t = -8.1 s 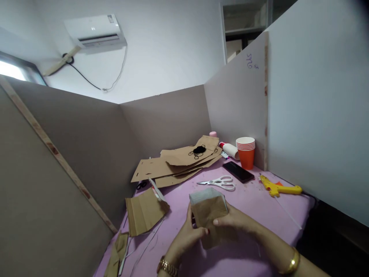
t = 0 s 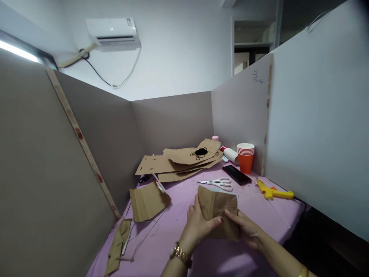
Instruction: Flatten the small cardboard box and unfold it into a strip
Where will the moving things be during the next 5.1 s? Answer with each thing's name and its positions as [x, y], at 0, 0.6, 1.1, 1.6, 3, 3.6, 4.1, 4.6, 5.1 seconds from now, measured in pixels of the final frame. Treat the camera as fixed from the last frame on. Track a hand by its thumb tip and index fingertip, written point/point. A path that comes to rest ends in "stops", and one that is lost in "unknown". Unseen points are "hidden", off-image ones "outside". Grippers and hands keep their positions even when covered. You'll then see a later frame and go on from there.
folded brown and white cardboard strip: [210, 206] [183, 202] [218, 220] [224, 225] [222, 226] [228, 228] [226, 231] [217, 227] [209, 220]
folded brown and white cardboard strip: [228, 213] [218, 214] [237, 208] [250, 240] hidden hidden hidden hidden hidden
left hand: [221, 220]/[198, 196] [177, 200]/[180, 200] [210, 217]/[190, 210] [213, 220]/[205, 207] [208, 211]/[211, 211] [212, 219]/[219, 218] [213, 222]/[217, 224] [205, 218]/[211, 219] [197, 215]/[202, 216]
right hand: [224, 209]/[216, 206] [229, 207]/[226, 208] [232, 210]/[227, 208] [236, 214]/[228, 208] [228, 209]/[217, 208] [232, 208]/[223, 207] [232, 214]/[223, 211] [228, 219]/[217, 215] [229, 223]/[225, 237]

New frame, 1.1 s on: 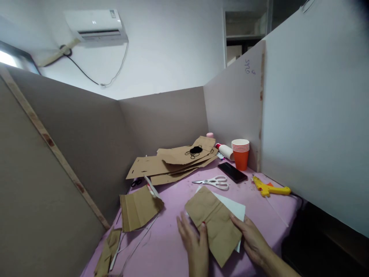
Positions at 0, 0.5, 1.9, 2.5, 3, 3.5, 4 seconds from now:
folded brown and white cardboard strip: [214, 225] [219, 232] [218, 234] [224, 236] [222, 240] [212, 235] [205, 226]
folded brown and white cardboard strip: [233, 211] [248, 248] hidden hidden hidden hidden hidden
left hand: [206, 222]/[185, 215] [207, 228]/[200, 211] [202, 218]/[205, 216] [206, 226]/[215, 224] [207, 231]/[212, 231] [200, 225]/[207, 224] [192, 220]/[198, 220]
right hand: [228, 214]/[223, 211] [232, 220]/[224, 211] [223, 215]/[211, 213] [228, 213]/[218, 212] [227, 221]/[218, 216] [223, 228]/[211, 222] [224, 232]/[221, 246]

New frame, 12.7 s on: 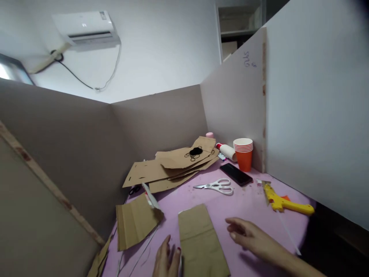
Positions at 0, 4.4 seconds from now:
left hand: [180, 248]/[171, 237] [211, 253]/[219, 257]
right hand: [233, 233]/[226, 221] [223, 211]/[216, 200]

